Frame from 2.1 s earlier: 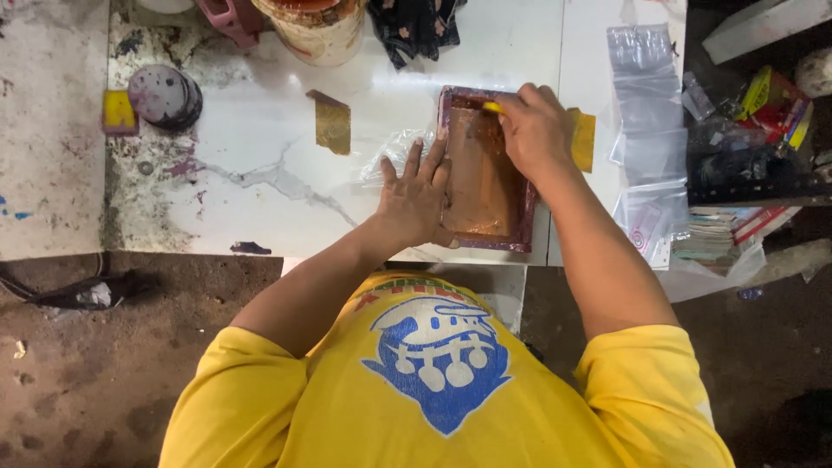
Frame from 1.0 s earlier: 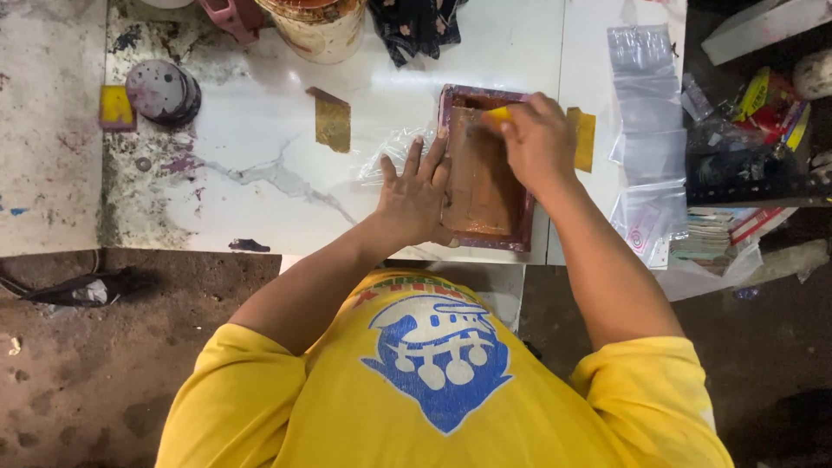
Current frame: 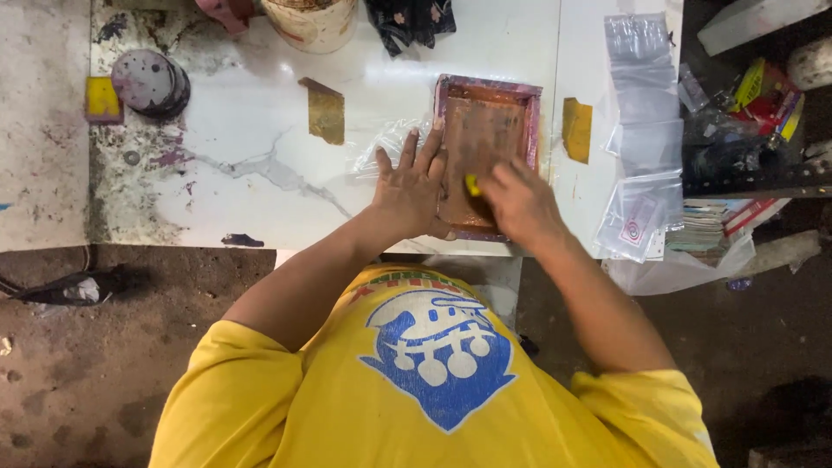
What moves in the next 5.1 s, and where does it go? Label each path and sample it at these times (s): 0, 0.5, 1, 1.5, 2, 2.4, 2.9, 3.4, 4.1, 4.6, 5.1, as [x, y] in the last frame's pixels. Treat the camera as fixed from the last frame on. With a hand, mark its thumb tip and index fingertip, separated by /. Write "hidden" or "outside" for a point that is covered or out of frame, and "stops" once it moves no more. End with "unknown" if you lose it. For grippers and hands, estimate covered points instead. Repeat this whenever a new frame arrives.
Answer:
yellow squeegee: [473, 186] [484, 192] [469, 116] [453, 197] [495, 145] [490, 108] [476, 219] [498, 111] [483, 109] [478, 209] [495, 112]
left hand: [453, 237]/[443, 152] [455, 238]/[443, 154] [456, 238]/[447, 135] [453, 239]/[447, 136] [452, 239]/[447, 145] stops
right hand: [482, 191]/[488, 193] [487, 203]/[490, 196] [472, 122]/[476, 119] [463, 204]/[469, 202] [501, 155]/[507, 145] [500, 113]/[499, 114] [481, 225]/[488, 224] [500, 113]/[501, 107] [487, 120]/[489, 113] [481, 219]/[488, 214] [500, 122]/[504, 106]

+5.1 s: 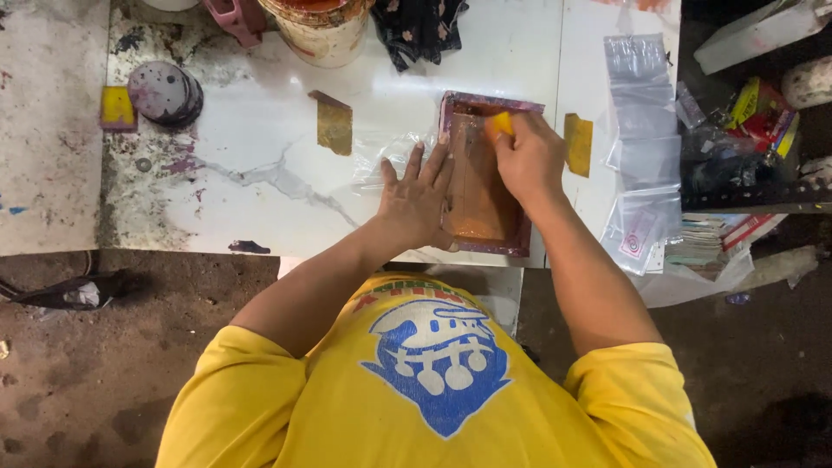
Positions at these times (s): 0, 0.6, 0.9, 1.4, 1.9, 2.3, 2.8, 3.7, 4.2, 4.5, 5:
yellow squeegee: [499, 125] [497, 117] [475, 111] [461, 157] [456, 215] [472, 197] [492, 120] [498, 174] [498, 142] [500, 118] [479, 113]
right hand: [504, 134]/[508, 119] [499, 125]/[509, 123] [487, 113]/[477, 103] [467, 159]/[472, 160] [469, 220]/[467, 216] [479, 212]/[482, 205] [498, 129]/[501, 123] [503, 179]/[504, 176] [495, 148]/[506, 135] [503, 130]/[507, 122] [490, 117]/[490, 112]

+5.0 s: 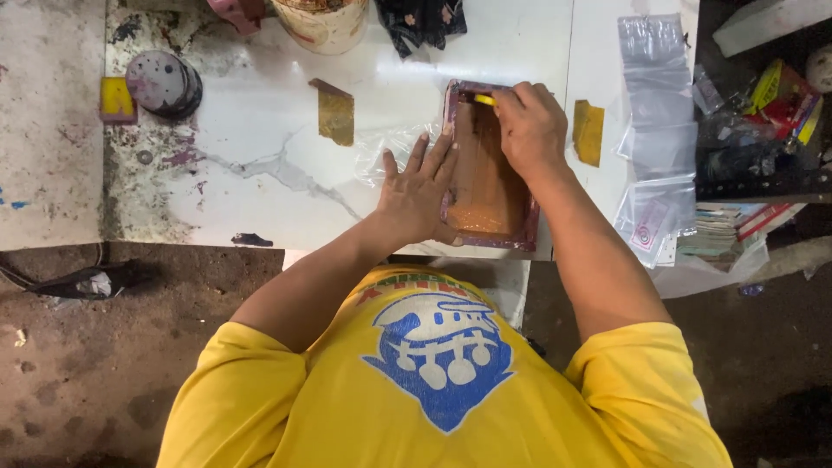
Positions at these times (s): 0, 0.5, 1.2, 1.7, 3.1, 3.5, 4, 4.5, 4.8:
yellow squeegee: [485, 100] [477, 207] [508, 118] [496, 101] [492, 237] stops
clear plastic strip with orange prints: hidden hidden hidden hidden [429, 153] [429, 153] [442, 147] [458, 148] [458, 148]
left hand: [466, 246]/[455, 149] [457, 243]/[456, 150] [460, 243]/[454, 151] [463, 241]/[455, 147] [421, 226]/[395, 163] [437, 198]/[412, 145] [435, 188]/[406, 145] [428, 173]/[397, 139] [454, 199]/[434, 176]
right hand: [496, 105]/[496, 100] [489, 213]/[492, 214] [511, 127]/[520, 121] [513, 104]/[505, 100] [564, 196]/[582, 182] [558, 181]/[569, 164] [562, 180]/[567, 175] [564, 179]/[568, 175] [562, 176]/[574, 171]

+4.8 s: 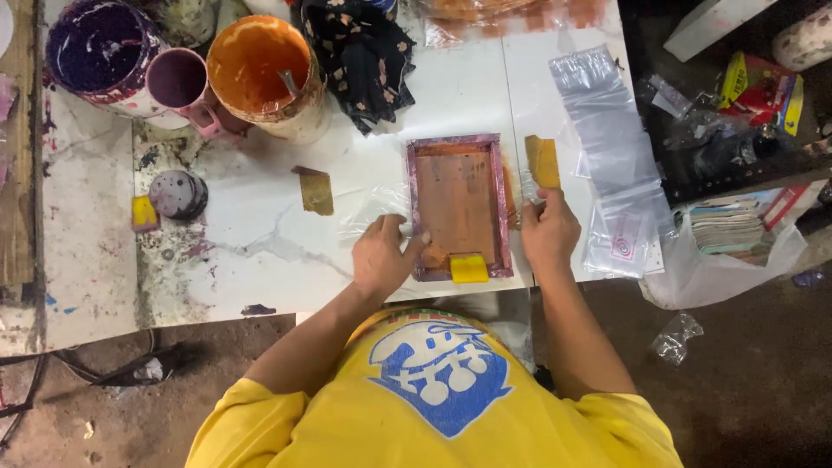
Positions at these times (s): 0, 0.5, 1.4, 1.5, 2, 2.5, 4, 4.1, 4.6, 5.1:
pink wooden screen-printing frame: [459, 208] [458, 205] [438, 192] [403, 198] [382, 236] [396, 243] [504, 196] [506, 196] [520, 191] [520, 187]
yellow squeegee: [468, 268] [468, 268] [445, 265] [413, 274] [396, 302] [408, 310] [505, 282] [508, 281] [520, 279] [527, 272]
clear plastic strip with orange prints: [387, 211] [387, 211] [387, 211] [387, 211] [387, 211] [387, 211] [404, 219] [400, 221] [411, 214] [404, 191]
left hand: [427, 241]/[406, 224] [424, 219]/[409, 206] [403, 215]/[388, 199] [360, 230]/[350, 206] [341, 261]/[329, 243] [355, 262]/[344, 243] [355, 199]/[350, 183] [351, 196]/[348, 179] [348, 222]/[342, 215] [335, 213]/[334, 205]
right hand: [527, 203]/[538, 196] [527, 202]/[536, 198] [529, 204]/[534, 199] [535, 202]/[538, 196] [462, 272]/[461, 269] [429, 299]/[449, 288] [532, 271]/[532, 271] [534, 270]/[536, 270] [545, 262]/[545, 265] [550, 246]/[552, 247]

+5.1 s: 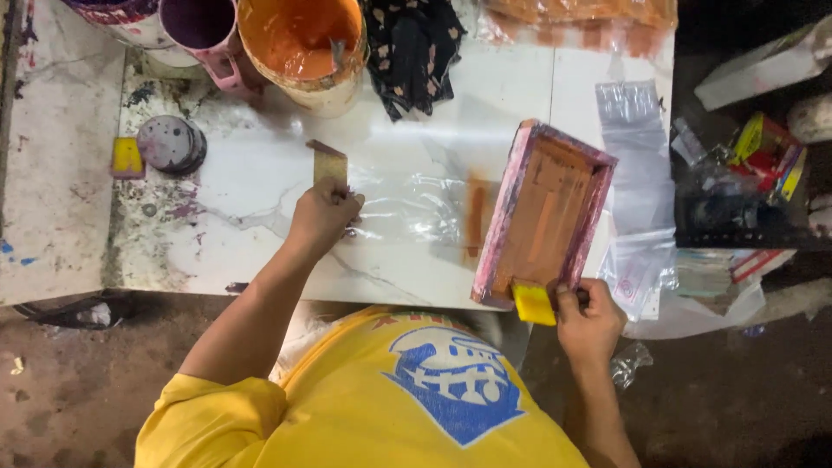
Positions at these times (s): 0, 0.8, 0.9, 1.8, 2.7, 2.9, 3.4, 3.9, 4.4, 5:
pink wooden screen-printing frame: [545, 217] [554, 227] [564, 228] [542, 226] [480, 223] [440, 213] [424, 209] [425, 208] stops
yellow squeegee: [533, 303] [533, 315] [540, 315] [523, 310] [472, 297] [436, 284] [425, 277] stops
clear plastic strip with orange prints: [449, 212] [447, 215] [445, 215] [489, 207] stops
left hand: [353, 207]/[351, 196] [358, 203]/[338, 178] [356, 204]/[339, 173] [456, 237]/[446, 189] [408, 234]/[406, 214] [393, 244]/[383, 224] [374, 240]/[371, 224] [373, 240]/[371, 224] [369, 239]/[369, 223] [365, 238]/[365, 222]
right hand: [566, 285]/[569, 287] [568, 303]/[572, 304] [576, 305]/[579, 306] [557, 302]/[559, 302] [503, 285]/[513, 286] [472, 268]/[479, 270] [458, 263]/[468, 260] [459, 266]/[466, 260] [462, 271]/[467, 254] [450, 287]/[468, 252]

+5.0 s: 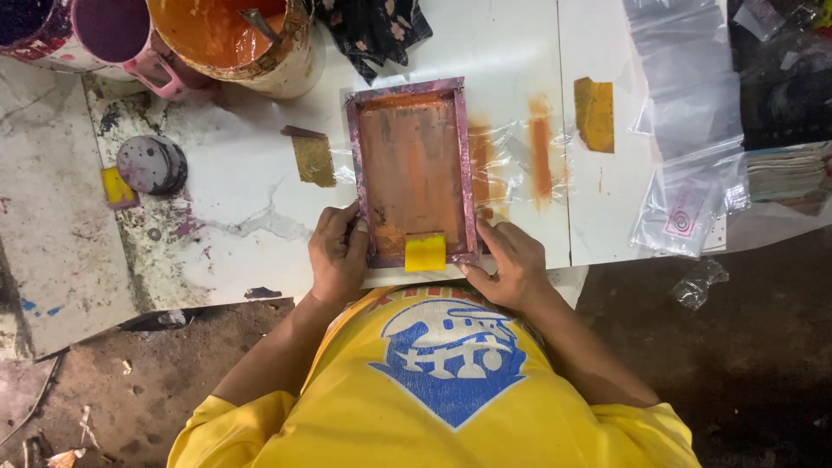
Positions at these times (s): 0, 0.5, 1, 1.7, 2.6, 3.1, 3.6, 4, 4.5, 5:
yellow squeegee: [425, 252] [430, 249] [431, 248] [429, 247] [429, 246] [429, 245] [423, 248] [428, 217] [408, 208] [395, 227]
left hand: [360, 223]/[357, 206] [364, 224]/[362, 205] [367, 223]/[363, 203] [368, 225]/[363, 204] [368, 224]/[362, 202] [369, 224]/[365, 202] [382, 235]/[364, 199] [406, 258]/[371, 191] [401, 264]/[371, 196] [397, 262]/[371, 193]
right hand: [459, 261]/[472, 219] [459, 255]/[474, 217] [462, 252]/[476, 220] [461, 248]/[473, 217] [459, 247]/[473, 217] [460, 244]/[473, 216] [422, 279]/[421, 247] [438, 225]/[436, 211] [421, 211]/[424, 211] [404, 223]/[411, 221]

